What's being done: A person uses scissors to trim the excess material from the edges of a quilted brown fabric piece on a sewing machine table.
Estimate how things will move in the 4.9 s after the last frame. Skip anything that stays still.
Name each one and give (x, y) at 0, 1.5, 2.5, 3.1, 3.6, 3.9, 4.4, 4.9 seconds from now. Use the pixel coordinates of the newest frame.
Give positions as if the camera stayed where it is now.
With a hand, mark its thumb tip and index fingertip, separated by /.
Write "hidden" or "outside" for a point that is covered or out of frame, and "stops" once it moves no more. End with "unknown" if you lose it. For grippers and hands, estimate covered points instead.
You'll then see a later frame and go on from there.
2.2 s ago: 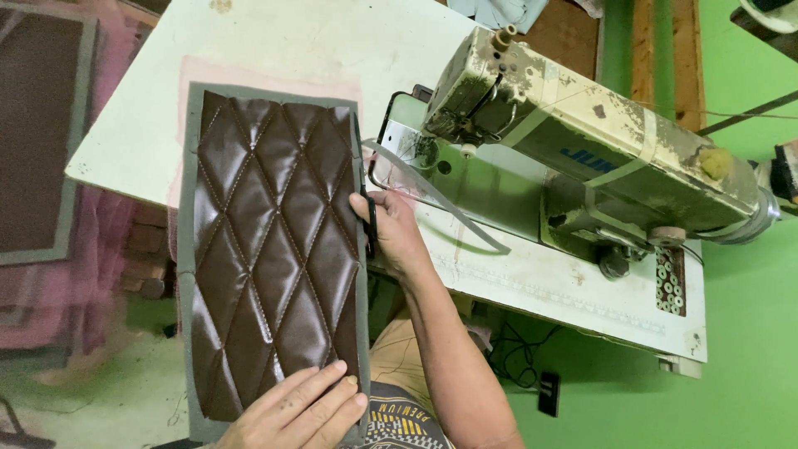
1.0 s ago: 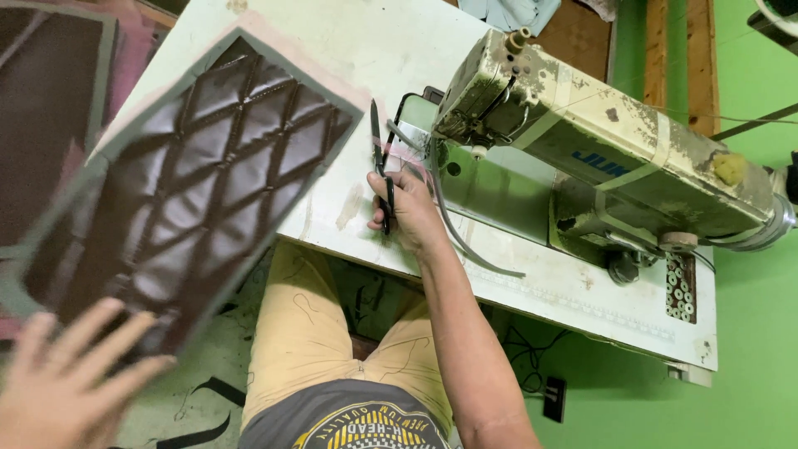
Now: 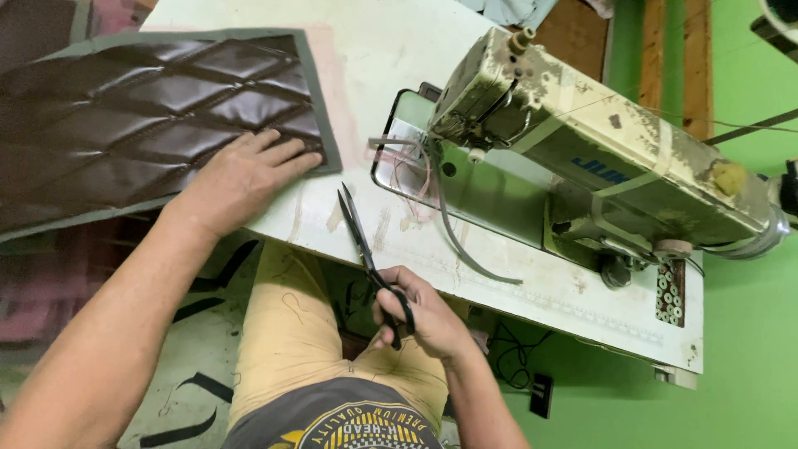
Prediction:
quilted brown fabric panel: (143, 131) (146, 151) (154, 164) (154, 168) (162, 173) (166, 177) (175, 180) (181, 182)
black scissors: (372, 268) (354, 260) (356, 242) (352, 234) (353, 223) (353, 216) (362, 201) (368, 195)
short gray foam strip: hidden hidden hidden hidden hidden (361, 171) (374, 164) (388, 165)
left hand: (283, 172)/(310, 162) (324, 209)/(324, 175) (333, 215)/(337, 205) (333, 219)/(338, 210) (335, 229)/(340, 219) (333, 237)/(339, 226) (337, 257)/(345, 244) (329, 277)/(341, 262)
right hand: (375, 291)/(368, 283) (348, 282)/(347, 273) (344, 249)/(346, 250) (340, 241)/(343, 243) (342, 224)/(342, 231) (341, 217)/(343, 223) (351, 202)/(353, 210) (362, 199)/(361, 207)

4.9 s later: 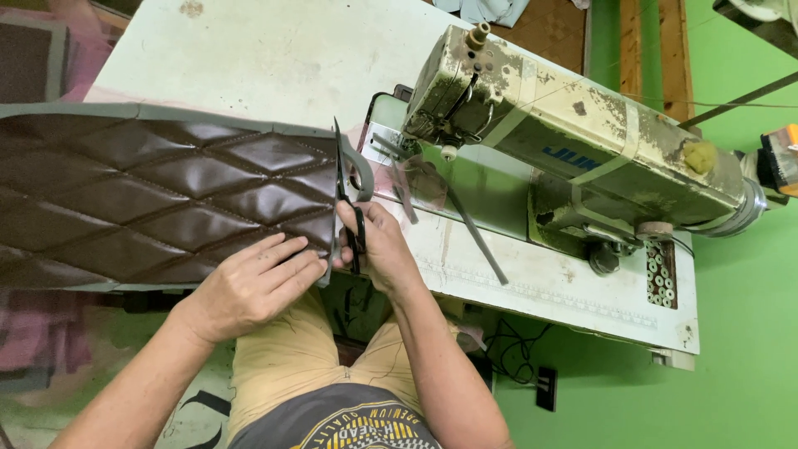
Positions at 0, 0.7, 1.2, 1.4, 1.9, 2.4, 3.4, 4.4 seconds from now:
quilted brown fabric panel: (152, 200) (148, 146) (245, 105) (251, 110) (255, 115) (255, 117) (254, 121) (266, 151)
black scissors: (345, 200) (410, 225) (404, 294) (396, 322) (371, 306) (364, 290) (360, 289) (362, 262)
short gray foam strip: (360, 168) (419, 165) (426, 222) stops
left hand: (309, 283)/(321, 268) (289, 266)/(252, 241) (270, 258)/(319, 229) (320, 252)/(335, 220) (329, 220)/(338, 225) (329, 224)/(339, 225) (336, 235)/(343, 219) (345, 260)/(357, 249)
right hand: (338, 204)/(340, 212) (413, 238)/(406, 239) (415, 329)/(405, 309) (403, 359)/(395, 337) (372, 342)/(369, 323) (359, 320)/(362, 304) (358, 323)/(353, 307) (356, 280)/(356, 279)

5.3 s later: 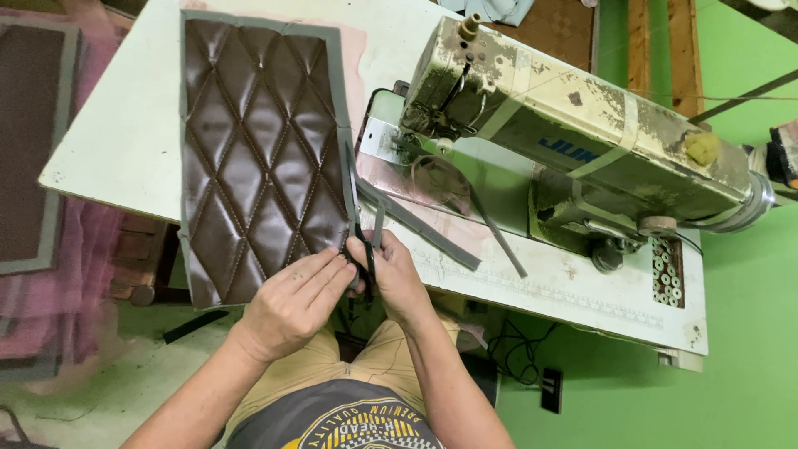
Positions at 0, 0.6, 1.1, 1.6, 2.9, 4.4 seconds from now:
quilted brown fabric panel: (266, 160) (263, 173) (270, 182) (270, 195) (269, 223) (213, 195)
black scissors: (359, 229) (356, 219) (359, 210) (360, 200) (357, 173) (364, 160)
long gray foam strip: (378, 218) (388, 213) (390, 202) (387, 206) (393, 180) (388, 163)
left hand: (341, 280)/(354, 268) (339, 298)/(352, 284) (337, 310)/(352, 296) (334, 334)/(350, 318) (335, 376)/(342, 362) (231, 358)/(204, 334)
right hand: (346, 238)/(353, 244) (346, 227)/(351, 235) (348, 218)/(347, 221) (348, 207)/(344, 206) (343, 177)/(348, 183) (344, 172)/(355, 186)

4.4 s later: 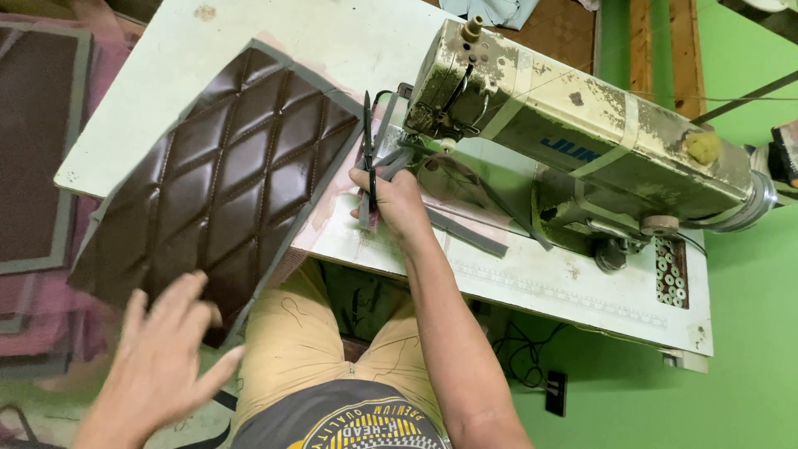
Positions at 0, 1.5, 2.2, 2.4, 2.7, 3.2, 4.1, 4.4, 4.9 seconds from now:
quilted brown fabric panel: (222, 193) (207, 164) (188, 108) (183, 112) (200, 133) (200, 130) (219, 145) (220, 147) (224, 158)
black scissors: (369, 160) (393, 197) (439, 244) (383, 287) (346, 271) (337, 267) (337, 238) (337, 237) (334, 225)
long gray foam strip: (393, 162) (367, 179) (410, 212) (408, 225) (389, 212) (370, 201) (364, 179) (368, 178) (375, 171)
left hand: (239, 353)/(213, 330) (253, 113)/(229, 83) (294, 213)/(291, 193) (276, 200)/(279, 192) (296, 221)/(295, 212) (277, 210)/(282, 208) (311, 244)/(306, 232) (315, 247)/(308, 235) (314, 260)/(309, 250)
right hand: (350, 171)/(361, 185) (391, 201)/(388, 210) (510, 273)/(419, 273) (412, 308)/(377, 315) (352, 291)/(343, 292) (351, 276)/(334, 296) (337, 247)/(340, 270) (333, 247)/(337, 265) (331, 233)/(336, 249)

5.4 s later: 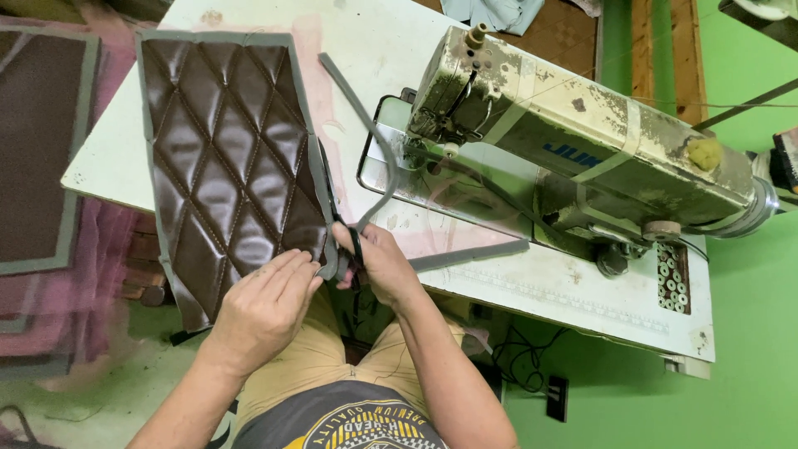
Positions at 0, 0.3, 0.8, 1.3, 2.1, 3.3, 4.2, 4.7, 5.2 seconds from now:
quilted brown fabric panel: (234, 172) (243, 181) (252, 200) (256, 220) (250, 247) (149, 133) (134, 135) stops
black scissors: (339, 221) (343, 212) (343, 203) (347, 189) (352, 164) (385, 188) (330, 220) stops
long gray foam strip: (393, 172) (401, 162) (398, 165) (395, 164) (384, 158) (395, 188) (360, 206) stops
left hand: (318, 278)/(315, 265) (319, 296)/(316, 281) (315, 328)/(316, 309) (309, 361)/(311, 339) (296, 411)/(294, 379) (275, 165)/(280, 155) (288, 161)/(294, 160) (292, 162)/(298, 160) (305, 174)/(298, 156)
right hand: (330, 227)/(334, 245) (332, 217)/(337, 228) (332, 209)/(326, 210) (333, 192)/(339, 210) (333, 162)/(352, 177) (381, 186)/(383, 207) (322, 230)/(332, 248) (318, 221)/(329, 240) (317, 226)/(328, 239)

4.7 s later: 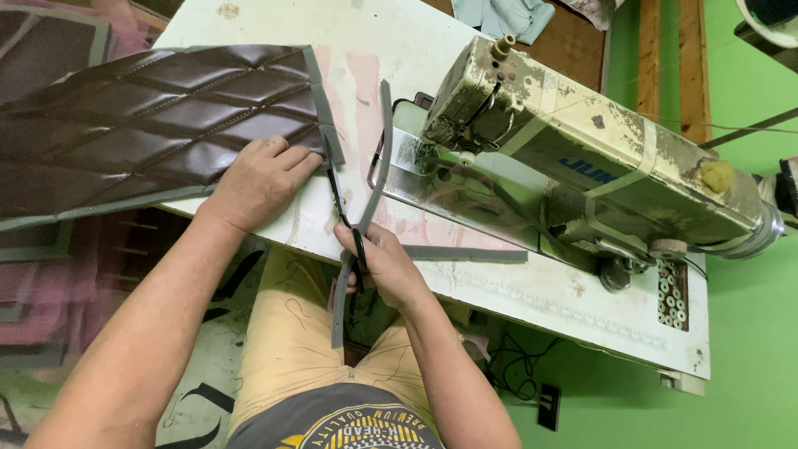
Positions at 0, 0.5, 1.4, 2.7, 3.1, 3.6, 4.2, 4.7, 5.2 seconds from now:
quilted brown fabric panel: (156, 128) (156, 130) (159, 146) (159, 176) (158, 180) (152, 152) (189, 121) stops
black scissors: (344, 218) (343, 222) (343, 209) (347, 188) (348, 179) (358, 177) (330, 193) (306, 194) (273, 175)
long gray foam strip: (372, 210) (369, 210) (367, 201) (369, 186) (375, 176) (375, 184) (348, 178) (368, 179) (348, 166)
short gray foam strip: hidden hidden (336, 138) (354, 158) (356, 155) (355, 116) (379, 109) (379, 109) (383, 130)
left hand: (307, 163)/(313, 162) (319, 176)/(314, 158) (319, 180)/(319, 174) (318, 216)/(324, 208) (314, 230)/(320, 223) (289, 233)/(307, 217) (312, 170)/(316, 164) (314, 151)/(316, 144) (283, 142)/(283, 136)
right hand: (334, 225)/(341, 244) (332, 230)/(341, 243) (330, 210)/(338, 227) (328, 187)/(335, 208) (333, 175)/(339, 196) (350, 178)/(352, 194) (334, 226)/(340, 191) (351, 194)/(338, 198) (352, 191)/(360, 182)

